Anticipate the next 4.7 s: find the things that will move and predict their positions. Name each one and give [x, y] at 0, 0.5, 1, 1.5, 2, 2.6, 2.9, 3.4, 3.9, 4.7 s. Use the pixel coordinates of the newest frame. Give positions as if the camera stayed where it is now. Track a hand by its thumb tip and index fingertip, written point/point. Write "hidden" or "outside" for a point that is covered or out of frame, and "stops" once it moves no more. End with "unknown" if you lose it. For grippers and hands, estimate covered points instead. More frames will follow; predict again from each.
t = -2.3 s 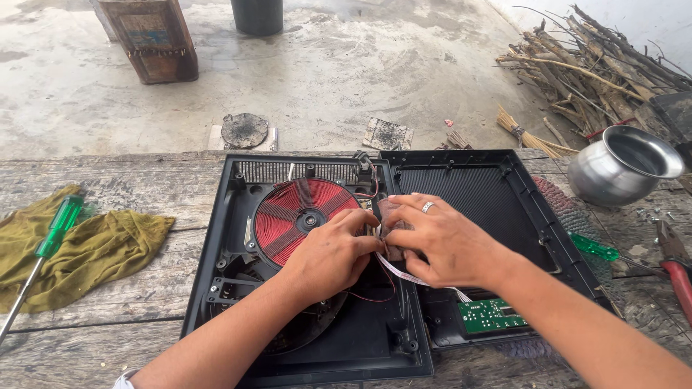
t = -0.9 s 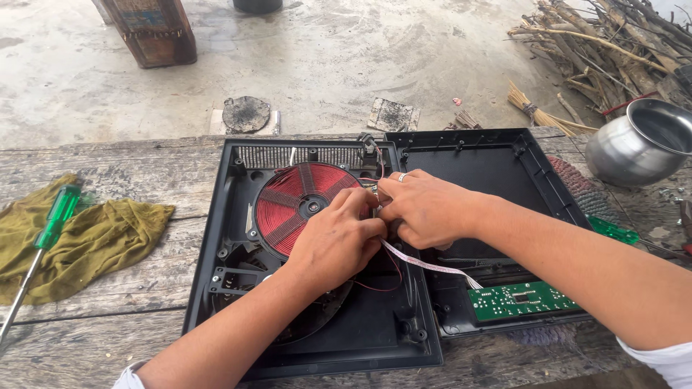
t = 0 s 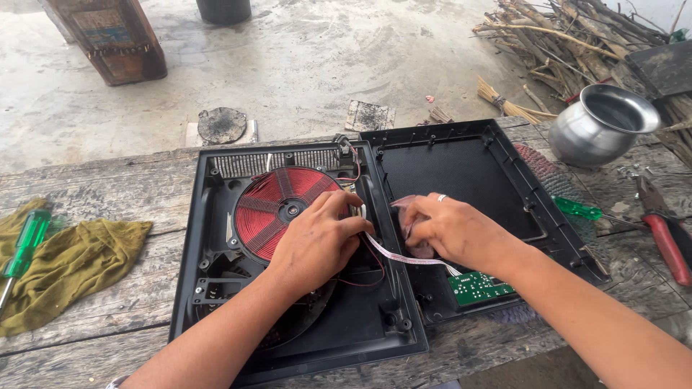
pinkish-brown rag: [414, 225] [450, 200] [304, 209] [358, 240] [365, 250] [361, 230] [312, 240] [311, 239] [354, 248] [276, 169]
white ribbon cable: [402, 258] [404, 256] [396, 249] [364, 206] [373, 209] [385, 213] [395, 244] [397, 248] [412, 260] [402, 253]
left hand: [358, 240]/[370, 228] [361, 233]/[379, 206] [311, 190]/[302, 195] [370, 280]/[370, 265] [361, 276]/[361, 272] [354, 219]/[361, 212] [376, 259]/[362, 246] [374, 248]/[371, 238] [377, 307]/[394, 297] [275, 142]/[268, 120]
right hand: [422, 239]/[414, 246] [460, 187]/[446, 175] [371, 215]/[379, 204] [383, 222]/[372, 201] [386, 222]/[372, 209] [389, 216]/[376, 185] [391, 219]/[376, 187] [380, 215]/[374, 189] [385, 217]/[376, 188] [378, 215]/[370, 179]

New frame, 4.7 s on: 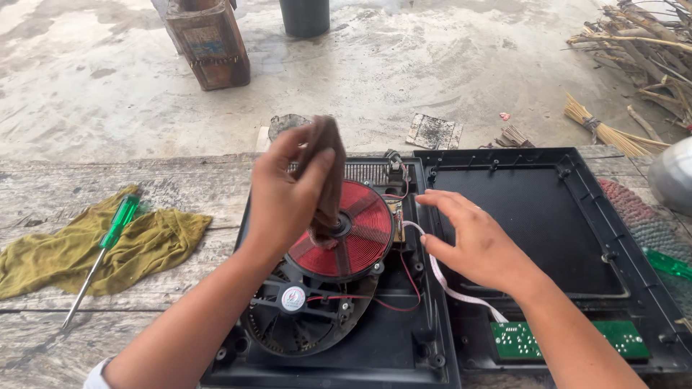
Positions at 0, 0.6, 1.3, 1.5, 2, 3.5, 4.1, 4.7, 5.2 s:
pinkish-brown rag: [327, 182] [308, 184] [231, 156] [294, 174] [244, 218] [194, 236] [210, 195] [204, 217] [198, 235]
white ribbon cable: [444, 285] [431, 253] stops
left hand: [328, 155]/[324, 134] [376, 196]/[390, 191] [232, 116]/[237, 127] [298, 181]/[294, 178] [290, 192]/[280, 196] [256, 218]/[249, 226] [193, 151]/[213, 162] [244, 270]/[248, 267] [241, 276]/[258, 268]
right hand: [426, 238]/[422, 200] [407, 243]/[418, 195] [404, 196]/[404, 167] [362, 166]/[360, 158] [360, 179]/[364, 175] [356, 177]/[361, 174] [354, 170]/[358, 168] stops

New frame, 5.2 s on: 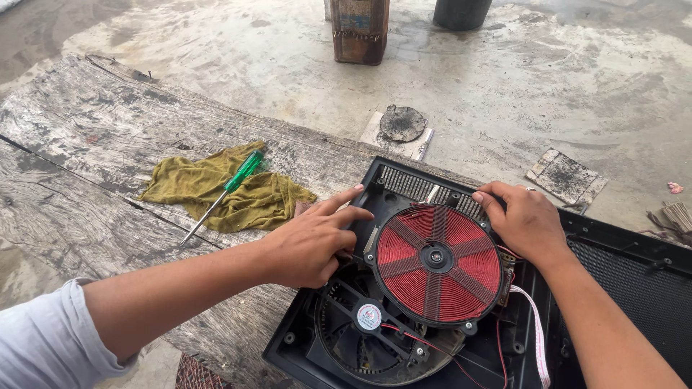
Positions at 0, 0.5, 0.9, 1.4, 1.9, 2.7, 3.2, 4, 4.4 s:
pinkish-brown rag: [304, 209] [296, 221] [312, 213] [338, 230] [369, 208] [329, 200] [372, 200] [372, 210] [377, 212]
long green-handled screwdriver: [228, 189] [228, 189] [228, 189] [228, 189] [228, 189] [228, 189] [244, 190] [286, 192] [309, 197]
left hand: [326, 261]/[343, 259] [332, 259]/[362, 262] [341, 275]/[365, 261] [328, 236]/[345, 222] [371, 215]/[376, 208] [307, 167]/[330, 166] [270, 175]/[266, 170] [301, 175]/[296, 149] [328, 187]/[317, 171]
right hand: [476, 196]/[480, 195] [476, 196]/[481, 195] [478, 197]/[483, 195] [481, 191]/[486, 191] [483, 191]/[487, 189] [404, 203]/[405, 176] [400, 156]/[393, 158] [406, 228]/[417, 196] [412, 224]/[410, 199]

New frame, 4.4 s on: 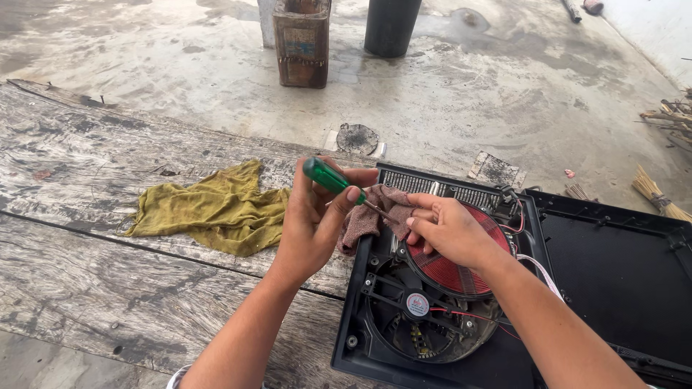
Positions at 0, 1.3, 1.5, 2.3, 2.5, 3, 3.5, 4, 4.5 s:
pinkish-brown rag: [374, 216] [400, 231] [392, 225] [382, 214] [379, 215] [407, 213] [400, 215] [403, 213] [398, 210]
long green-handled screwdriver: [358, 197] [395, 202] [377, 198] [296, 214] stops
left hand: [354, 191]/[340, 177] [407, 212]/[399, 199] [385, 195]/[380, 191] [320, 201]/[303, 199] [339, 198]/[320, 178] [390, 206]/[402, 197] [394, 209]/[401, 197] [404, 212]/[397, 198] [393, 213]/[397, 206]
right hand: [411, 222]/[400, 201] [415, 209]/[414, 190] [409, 212]/[405, 192] [418, 188]/[415, 178] [412, 193]/[407, 182] [417, 205]/[412, 191] [419, 225]/[420, 233] [413, 229]/[426, 232] [410, 222]/[425, 225]

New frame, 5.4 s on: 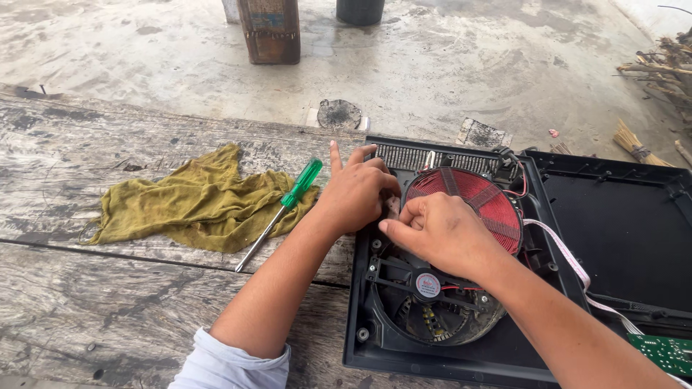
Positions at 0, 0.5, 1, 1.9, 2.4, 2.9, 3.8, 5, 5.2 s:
pinkish-brown rag: [391, 204] [392, 218] [395, 216] [340, 157] [391, 168] [326, 188] [365, 195] [374, 181] [367, 197]
left hand: [381, 198]/[395, 197] [376, 197]/[395, 201] [380, 189]/[381, 196] [323, 138]/[313, 131] [392, 164]/[382, 177] [401, 174]/[376, 178] [369, 218]/[366, 211] [364, 199]/[353, 200] [357, 220]/[344, 225]
right hand: [386, 228]/[406, 236] [401, 260]/[416, 262] [401, 246]/[411, 228] [450, 196]/[448, 175] [455, 202]/[454, 179] [450, 203]/[450, 179] stops

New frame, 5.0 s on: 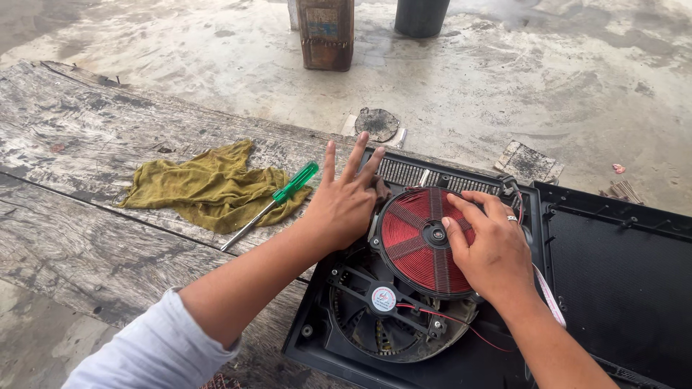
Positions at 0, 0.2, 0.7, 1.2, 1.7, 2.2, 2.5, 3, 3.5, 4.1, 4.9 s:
pinkish-brown rag: [379, 191] [368, 206] [356, 219] [400, 238] [418, 241] [415, 259] [395, 274] [349, 263] [381, 291] [377, 289] [383, 293]
thin red fan wire: [483, 339] [483, 339] [483, 339] [483, 339] [483, 339] [445, 312] [440, 293] [502, 338] [488, 274] stops
left hand: [366, 207]/[358, 207] [353, 226]/[343, 230] [346, 201]/[346, 211] [409, 237]/[407, 226] [417, 253]/[428, 228] [400, 274]/[418, 254] [415, 328]/[428, 315] [434, 316]/[449, 300] [436, 346]/[451, 327] [482, 348]/[438, 303] [477, 344]/[455, 299]
right hand: [447, 223]/[452, 199] [446, 223]/[451, 199] [443, 221]/[448, 197] [444, 221]/[449, 198] [471, 304]/[475, 292] [450, 309]/[458, 300] [438, 284]/[440, 287] [495, 351]/[480, 308] [464, 262]/[464, 250] [466, 249]/[465, 238] [464, 258]/[462, 237]

